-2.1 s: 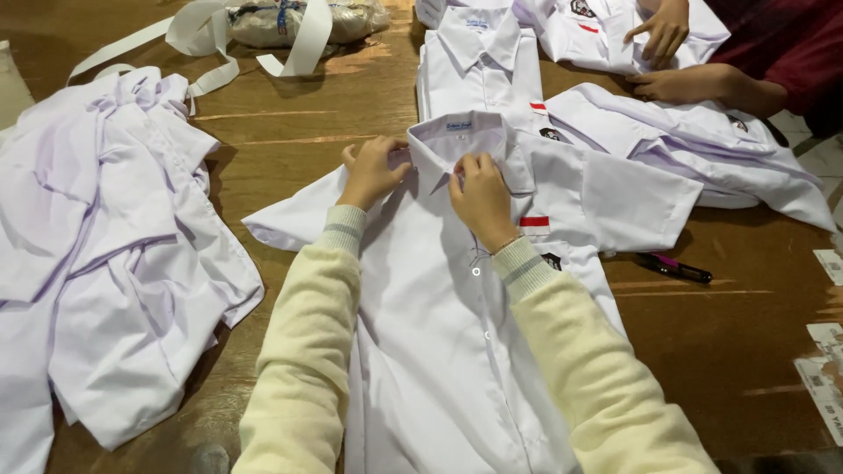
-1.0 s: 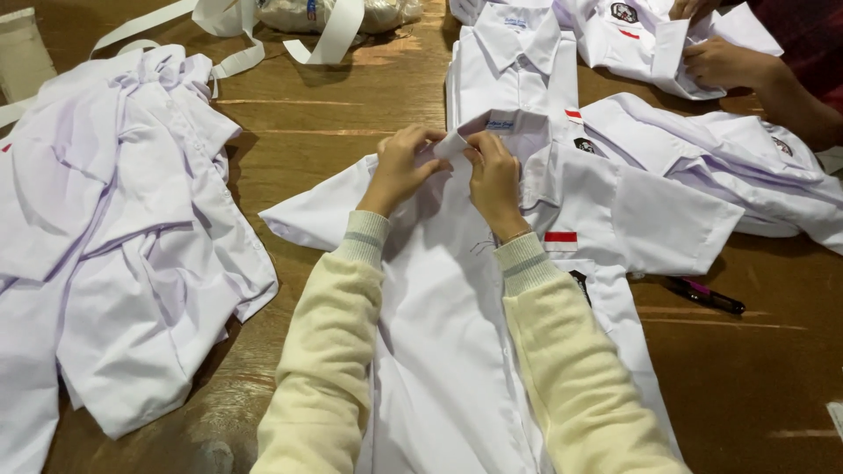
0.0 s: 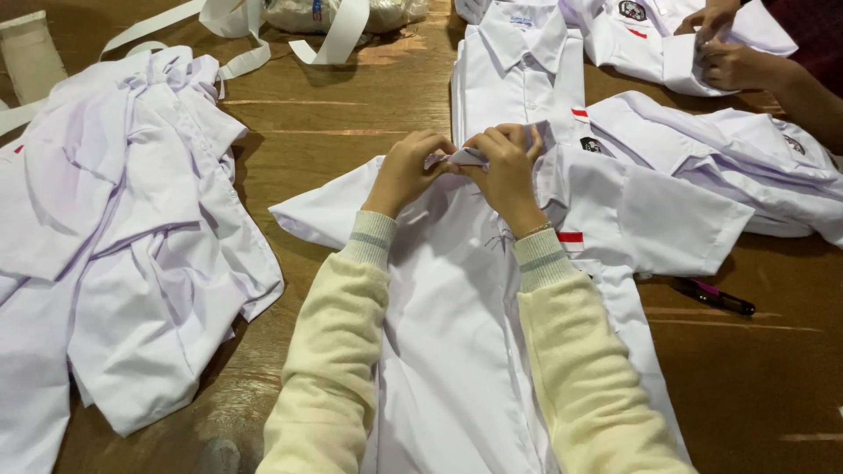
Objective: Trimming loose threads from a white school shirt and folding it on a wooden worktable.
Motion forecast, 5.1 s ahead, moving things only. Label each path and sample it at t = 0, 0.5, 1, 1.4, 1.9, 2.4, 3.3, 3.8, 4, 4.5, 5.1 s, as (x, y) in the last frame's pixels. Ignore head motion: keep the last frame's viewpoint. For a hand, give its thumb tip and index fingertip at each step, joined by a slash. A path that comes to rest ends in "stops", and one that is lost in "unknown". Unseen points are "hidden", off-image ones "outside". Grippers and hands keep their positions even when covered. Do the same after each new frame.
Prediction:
left hand: (456, 167)/(453, 153) (461, 159)/(457, 141) (461, 150)/(452, 144) (458, 147)/(445, 140) (299, 191)/(274, 188) (322, 219)/(312, 208) (339, 234)/(331, 207) (295, 245)/(265, 220) (272, 261)/(247, 245) (297, 262)/(278, 236) (279, 244)/(265, 229)
right hand: (453, 170)/(466, 154) (544, 137)/(549, 110) (534, 147)/(539, 130) (533, 132)/(543, 129) stops

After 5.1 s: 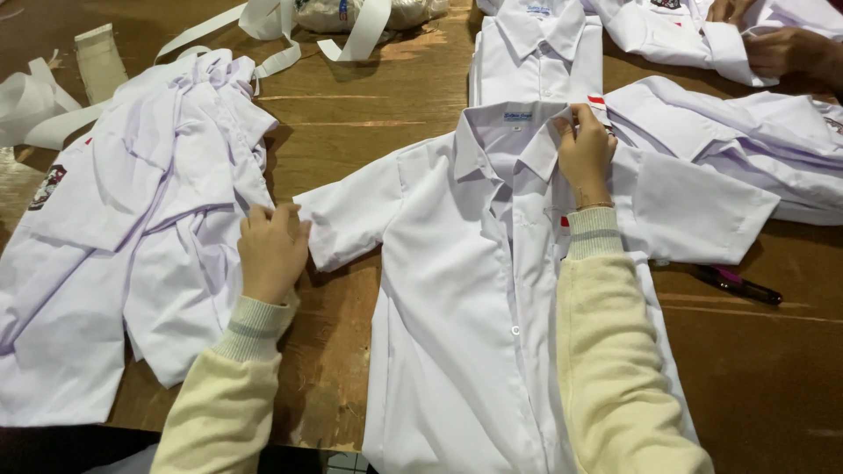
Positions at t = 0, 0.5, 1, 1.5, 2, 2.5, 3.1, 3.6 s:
white short-sleeved school shirt: (511, 294) (513, 294) (512, 295) (515, 292) (514, 303) (520, 294) (513, 302) (509, 329)
left hand: (307, 225)/(295, 211) (359, 224)/(343, 196) (369, 235)/(348, 200) (375, 233)/(353, 197) (370, 230)/(352, 196) (405, 338)/(393, 346) (392, 468)/(382, 462) outside
right hand: (558, 116)/(564, 115) (558, 117)/(564, 115) (557, 118)/(563, 116) (555, 121)/(566, 112) outside/(534, 455) outside outside outside

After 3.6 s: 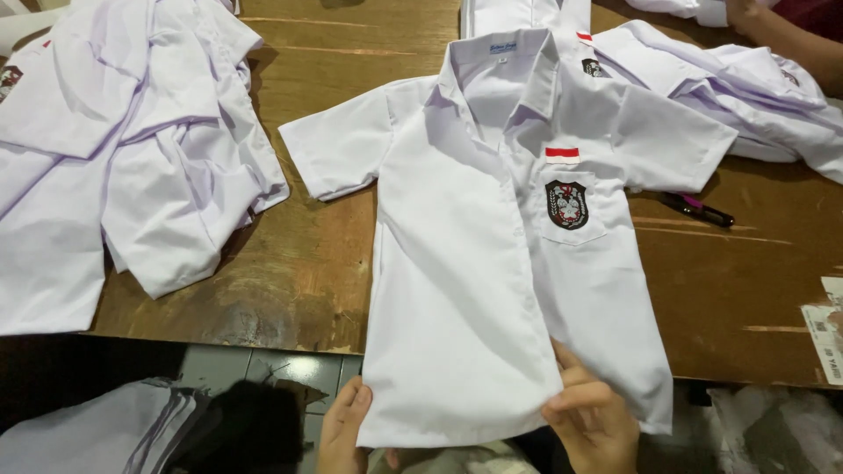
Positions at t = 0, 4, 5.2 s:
white short-sleeved school shirt: (507, 234) (502, 235) (490, 236)
left hand: (371, 388)/(386, 400) (425, 114)/(446, 113) (592, 262)/(605, 232)
right hand: (548, 406)/(549, 401) (480, 443)/(474, 408) (689, 179)/(703, 194)

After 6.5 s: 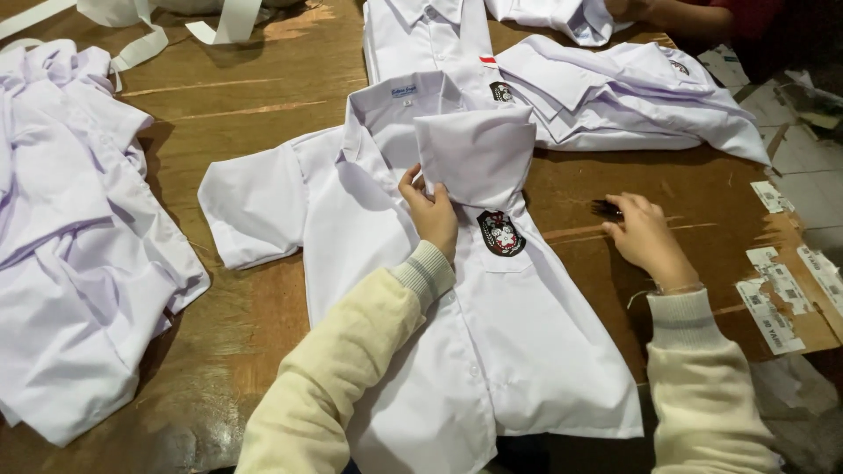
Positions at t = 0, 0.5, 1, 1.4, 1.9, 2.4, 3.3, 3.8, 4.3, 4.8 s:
black and pink thread snips: (610, 209) (603, 199) (517, 185) (527, 181) (527, 181) (512, 185) (523, 203) (520, 212) stops
left hand: (438, 186)/(416, 168) (488, 227)/(491, 210) (496, 216)/(485, 208) (491, 208)/(487, 207) (492, 206)/(484, 204) (489, 209)/(486, 200) (488, 202)/(485, 197) stops
right hand: (605, 227)/(608, 198) (600, 200)/(594, 196) (519, 178)/(508, 179) (531, 179)/(522, 177) (527, 179)/(520, 177) (516, 184)/(504, 181) (515, 208)/(511, 191) (509, 218)/(507, 202) (505, 216)/(502, 203) (502, 215)/(500, 205)

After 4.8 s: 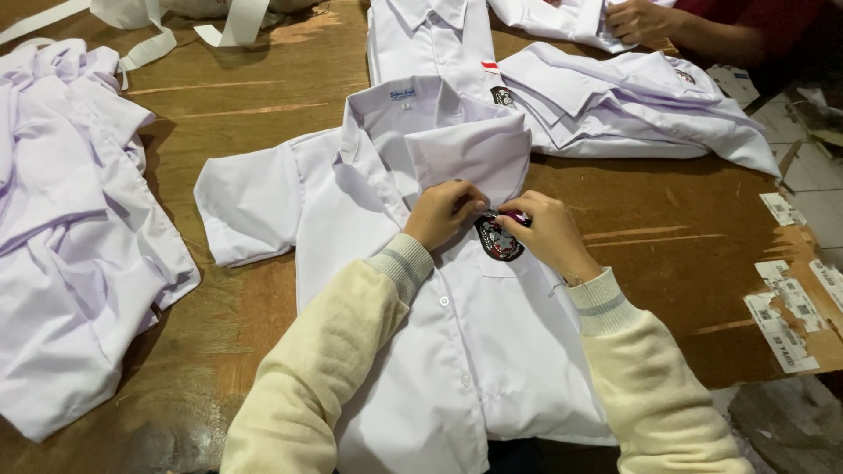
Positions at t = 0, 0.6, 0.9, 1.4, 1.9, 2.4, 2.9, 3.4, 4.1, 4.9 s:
black and pink thread snips: (510, 215) (522, 204) (531, 185) (540, 175) (535, 174) (520, 203) (521, 201) (524, 199) (527, 199) (520, 203)
left hand: (483, 203)/(481, 200) (479, 193)/(477, 191) (477, 191)/(474, 192) (470, 346)/(453, 341) outside (371, 458)/(382, 440) (481, 208)/(478, 195) (460, 180)/(437, 172) (496, 213)/(496, 199) (497, 212)/(492, 203)
right hand: (500, 219)/(498, 209) (513, 207)/(513, 196) (524, 188)/(519, 179) (545, 179)/(535, 174) (542, 174)/(533, 178) (495, 217)/(507, 208) (506, 211)/(508, 206) stops

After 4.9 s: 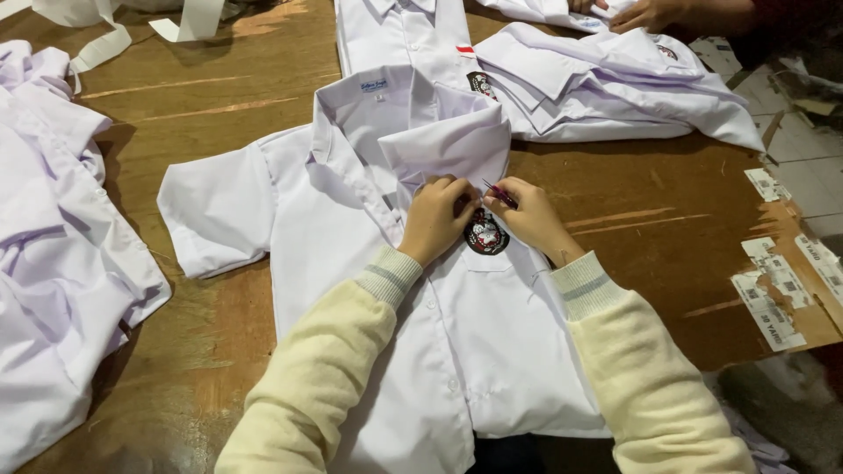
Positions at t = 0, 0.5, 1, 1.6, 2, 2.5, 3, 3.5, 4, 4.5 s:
white short-sleeved school shirt: (427, 271) (425, 269) (426, 270) (426, 272) (426, 272) (427, 272) (420, 302) (408, 306) (410, 306) (428, 293)
black and pink thread snips: (502, 195) (513, 184) (494, 204) (490, 204) (490, 204) (495, 200) (530, 171) (456, 192) (435, 173) (505, 195)
left hand: (479, 205)/(474, 197) (473, 204)/(470, 196) (472, 209)/(471, 199) (473, 209)/(471, 199) (473, 207)/(471, 200) (473, 206)/(470, 197) (383, 390)/(386, 396) outside outside/(334, 453) (444, 191)/(437, 166)
right hand: (487, 204)/(488, 197) (503, 199)/(508, 173) (492, 215)/(490, 199) (489, 213)/(487, 201) (490, 214)/(489, 203) (491, 211)/(490, 193) (517, 172)/(524, 156) (438, 194)/(451, 193) (423, 184)/(438, 185) (480, 192)/(487, 198)

